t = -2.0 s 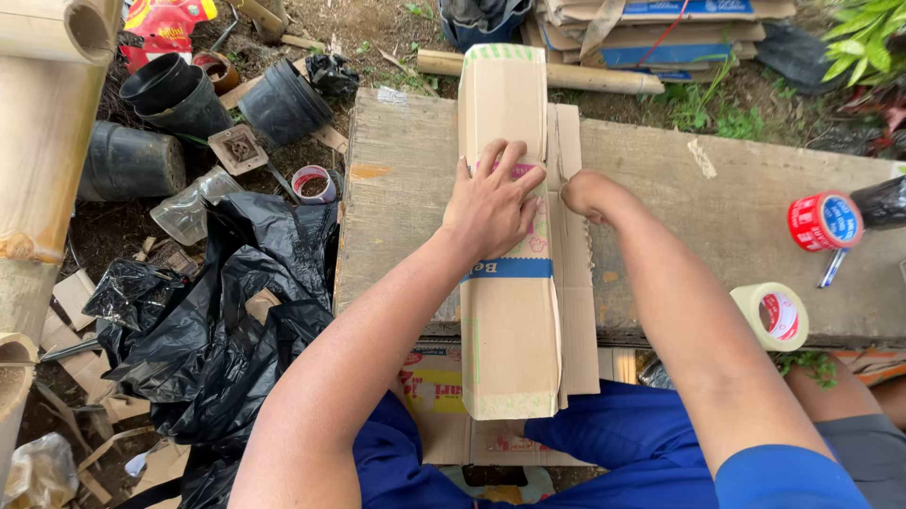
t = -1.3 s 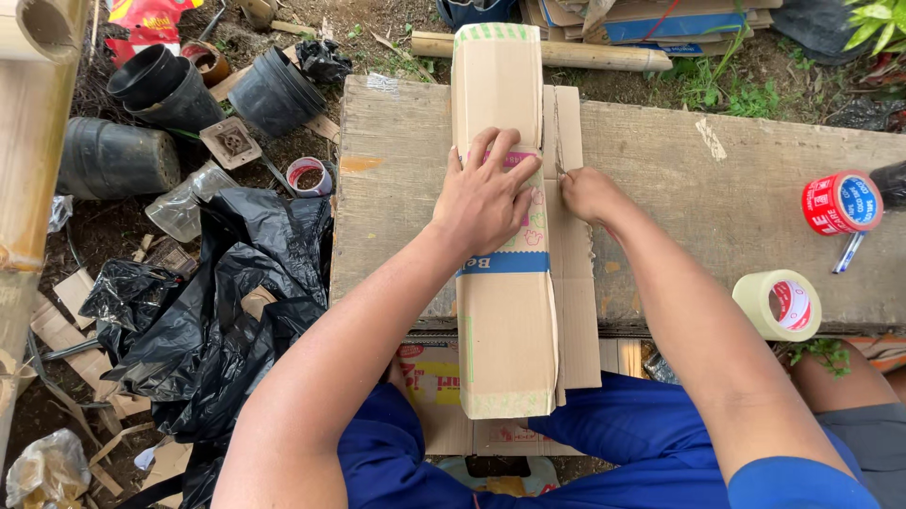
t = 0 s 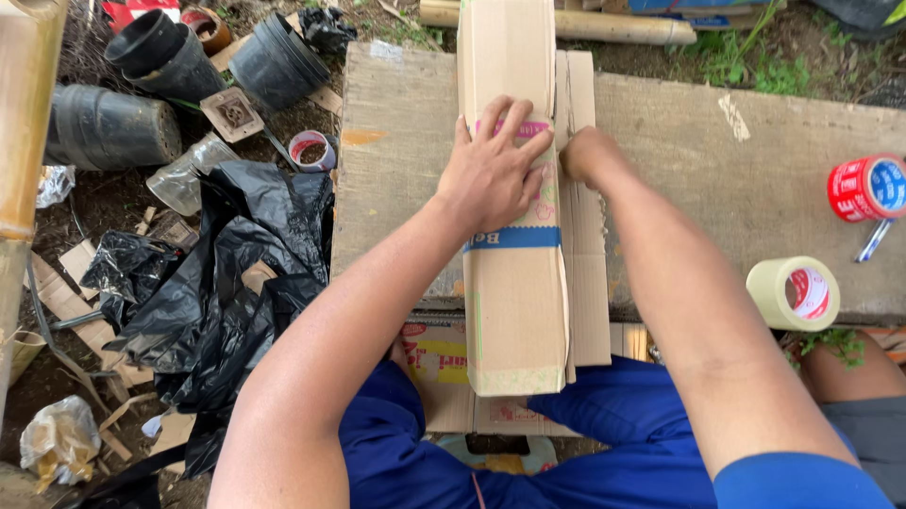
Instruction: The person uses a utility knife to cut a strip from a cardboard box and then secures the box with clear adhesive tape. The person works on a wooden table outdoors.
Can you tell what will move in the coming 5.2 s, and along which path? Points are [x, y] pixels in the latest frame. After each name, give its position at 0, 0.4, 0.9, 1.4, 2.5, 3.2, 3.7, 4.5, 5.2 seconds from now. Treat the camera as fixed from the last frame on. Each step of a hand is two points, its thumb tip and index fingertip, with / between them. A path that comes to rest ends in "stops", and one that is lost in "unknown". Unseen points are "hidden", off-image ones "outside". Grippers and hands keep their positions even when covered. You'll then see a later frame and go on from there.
utility knife: [561, 150] [565, 150] [578, 207] [574, 175] hidden [574, 402] [595, 391] [572, 71] [570, 141]
left hand: [541, 170]/[544, 135] [540, 169]/[541, 134] [544, 163]/[546, 129] [539, 167]/[543, 131] [538, 173]/[540, 140] [526, 167]/[529, 135] [541, 186]/[550, 143] [531, 171]/[529, 108] [532, 172]/[529, 111]
right hand: [573, 161]/[580, 169] [584, 167]/[587, 181] [582, 213]/[579, 229] [572, 179]/[578, 197] [577, 210]/[578, 223] [577, 411]/[584, 424] [592, 406]/[589, 369] [582, 93]/[587, 101] [590, 178]/[595, 185]

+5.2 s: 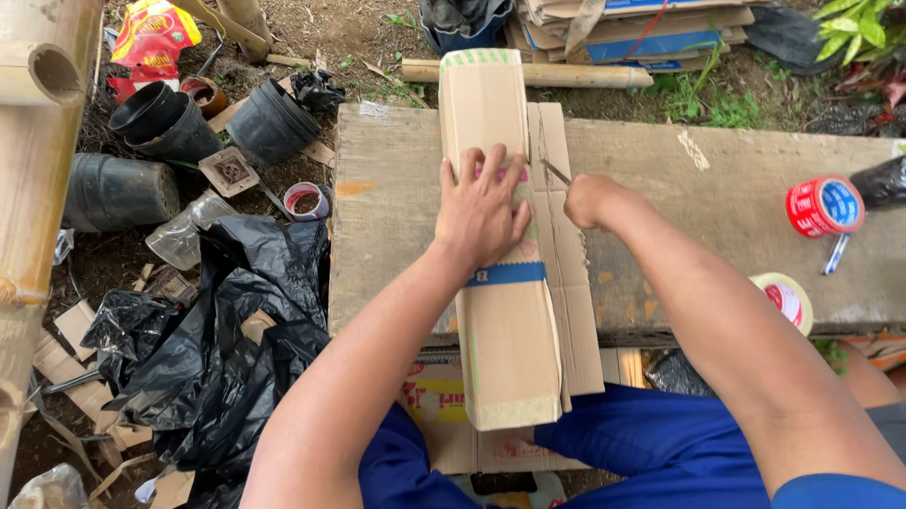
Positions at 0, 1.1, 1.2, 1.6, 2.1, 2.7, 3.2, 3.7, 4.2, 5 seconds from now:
long cardboard box: [503, 247] [504, 249] [504, 250] [503, 249] [498, 252] [494, 264] [465, 228] [467, 226] [519, 258] [485, 227]
utility knife: [559, 175] [590, 447] [584, 494] [595, 387] [578, 441] [625, 422] [697, 317] [648, 260] [654, 269] [655, 249]
left hand: [526, 207]/[517, 153] [528, 209]/[523, 161] [528, 207]/[525, 159] [529, 209]/[527, 160] [523, 209]/[521, 162] [520, 227]/[522, 195] [479, 212]/[483, 174] [465, 262]/[473, 213] [541, 305]/[566, 249] [582, 299]/[591, 298]
right hand: [582, 207]/[587, 213] [619, 497]/[623, 480] outside [613, 413]/[622, 418] [605, 479]/[608, 470] [629, 459]/[637, 460] [723, 352]/[718, 348] [646, 274]/[653, 276] [656, 278]/[656, 274] unknown

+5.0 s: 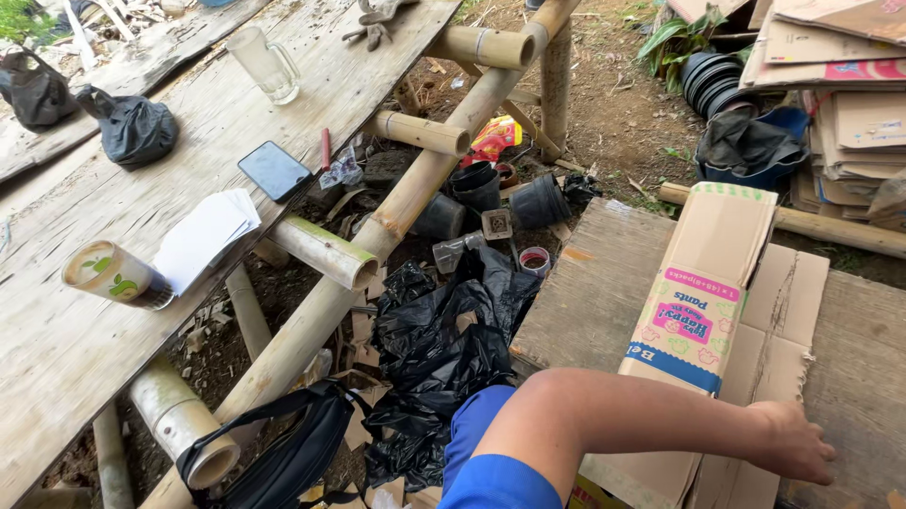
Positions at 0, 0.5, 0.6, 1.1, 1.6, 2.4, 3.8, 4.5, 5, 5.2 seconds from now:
long cardboard box: [694, 339] [697, 346] [700, 349] [669, 365] [658, 367] [674, 365] [710, 343] [695, 383] [706, 388] [709, 380]
utility knife: outside outside outside outside outside [900, 390] [814, 249] [816, 266] [806, 271] [802, 273]
left hand: [798, 471]/[814, 480] [806, 459]/[787, 453] [807, 462]/[787, 456] [850, 338]/[857, 326] [834, 352]/[828, 295] [782, 315]/[809, 264] [792, 169]/[817, 159] [803, 232]/[799, 226] [811, 245]/[810, 234] [814, 239]/[815, 234]

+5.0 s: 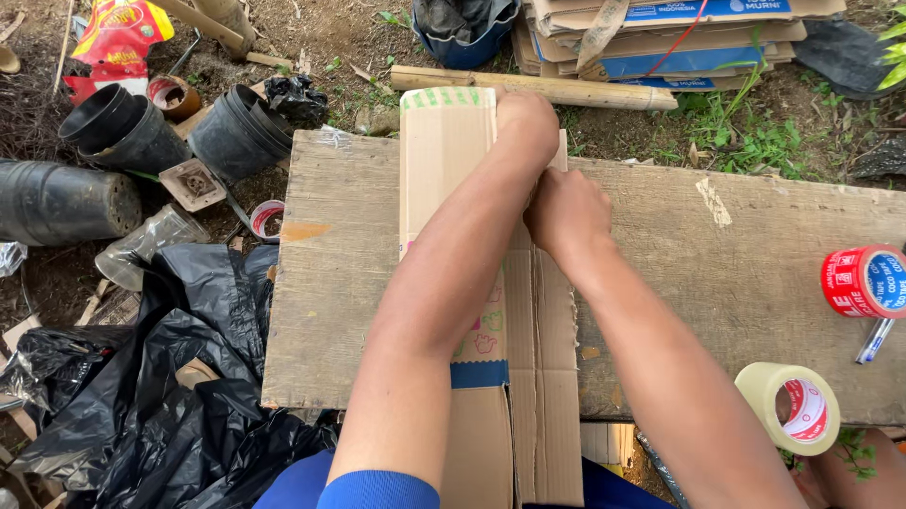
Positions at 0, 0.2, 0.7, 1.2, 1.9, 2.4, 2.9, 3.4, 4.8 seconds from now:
long cardboard box: [481, 318] [482, 315] [489, 314] [491, 314] [500, 317] [509, 317] [495, 315] [470, 320] [469, 312]
utility knife: [537, 183] [534, 186] [540, 177] [547, 230] [554, 223] [549, 287] [622, 410] [646, 240] [575, 397]
cardboard strip: hidden hidden [567, 296] [565, 291] [578, 308] [577, 268] [576, 288] [559, 305] [609, 276]
left hand: [535, 133]/[532, 117] [536, 127]/[536, 119] [547, 129]/[558, 116] [588, 139]/[572, 129] [602, 138]/[581, 129] [604, 129]/[584, 120] [621, 134]/[596, 132] [623, 162]/[591, 163] [625, 287]/[627, 265]
right hand: [543, 202]/[541, 191] [541, 198]/[547, 193] [551, 195]/[557, 199] [558, 248]/[565, 256] [561, 239]/[573, 252] [561, 316]/[570, 318] [646, 461]/[651, 451] [567, 261]/[606, 238] [584, 423]/[585, 408]

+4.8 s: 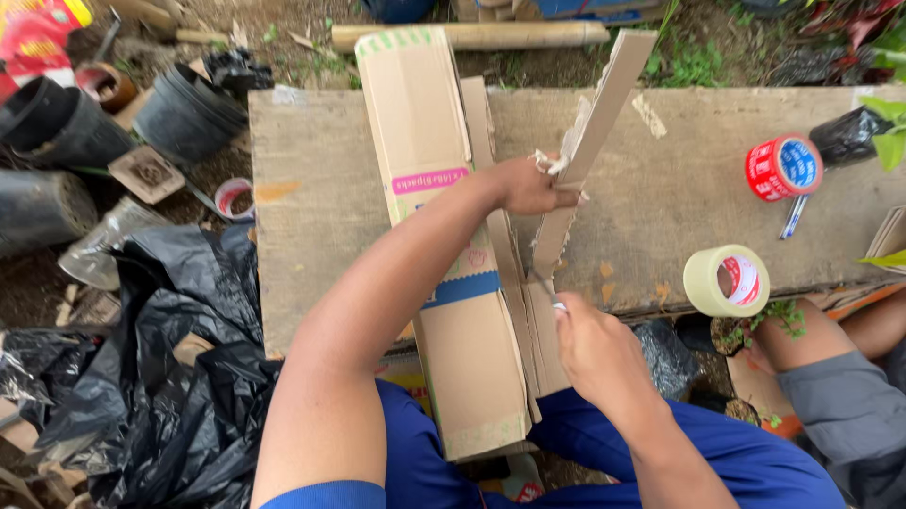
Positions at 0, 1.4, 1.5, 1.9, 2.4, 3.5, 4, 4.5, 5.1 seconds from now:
utility knife: [553, 297] [555, 359] [568, 384] [673, 345] [635, 349] [576, 338] [568, 311] [529, 277] [530, 293]
cardboard strip: [566, 205] [569, 206] [568, 201] [566, 210] [596, 233] [622, 220] stops
left hand: [579, 201]/[579, 185] [587, 194]/[576, 185] [585, 190]/[574, 181] [586, 216]/[574, 209] [509, 270]/[515, 239] [505, 264]/[513, 264] [500, 219]/[506, 208] [523, 184]/[520, 189] [530, 177]/[522, 174]
right hand: [564, 315]/[563, 307] [579, 392]/[575, 376] [599, 436]/[600, 426] [606, 371]/[629, 367] [585, 362]/[610, 365] [538, 368]/[565, 364] [572, 341]/[574, 326] [536, 298]/[544, 281] [547, 315]/[547, 309]

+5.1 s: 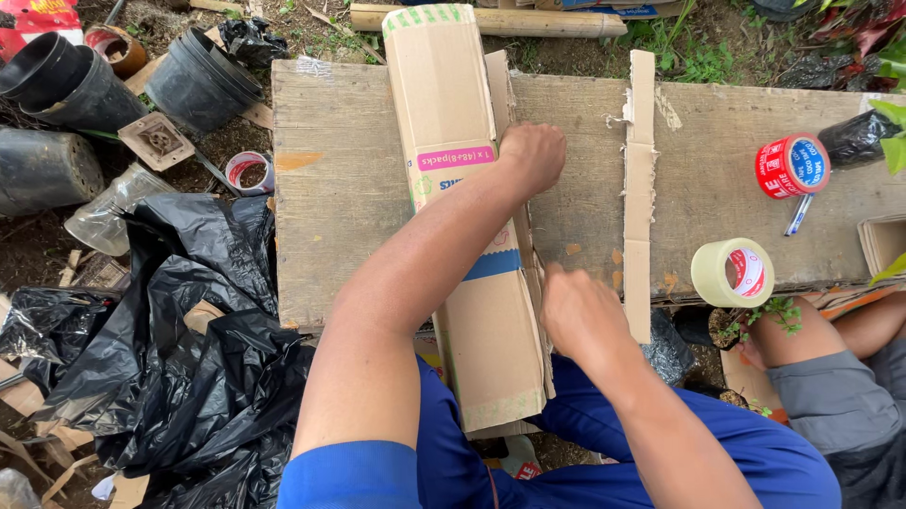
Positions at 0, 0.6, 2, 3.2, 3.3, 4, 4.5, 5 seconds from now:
utility knife: [542, 269] [606, 251] [591, 222] [584, 298] [580, 301] [562, 312] [555, 323] [624, 289]
left hand: [547, 151]/[539, 148] [549, 141]/[539, 135] [535, 150]/[533, 155] [532, 153]/[533, 150] [530, 154]/[531, 151] [533, 197]/[524, 176] [522, 232]/[517, 215] [528, 229]/[513, 204]
right hand: [559, 292]/[558, 286] [568, 273]/[582, 278] [554, 218]/[565, 227] [552, 333]/[568, 335] [545, 336]/[565, 336] [573, 336]/[575, 342] [557, 341]/[566, 345] [581, 317]/[593, 320]

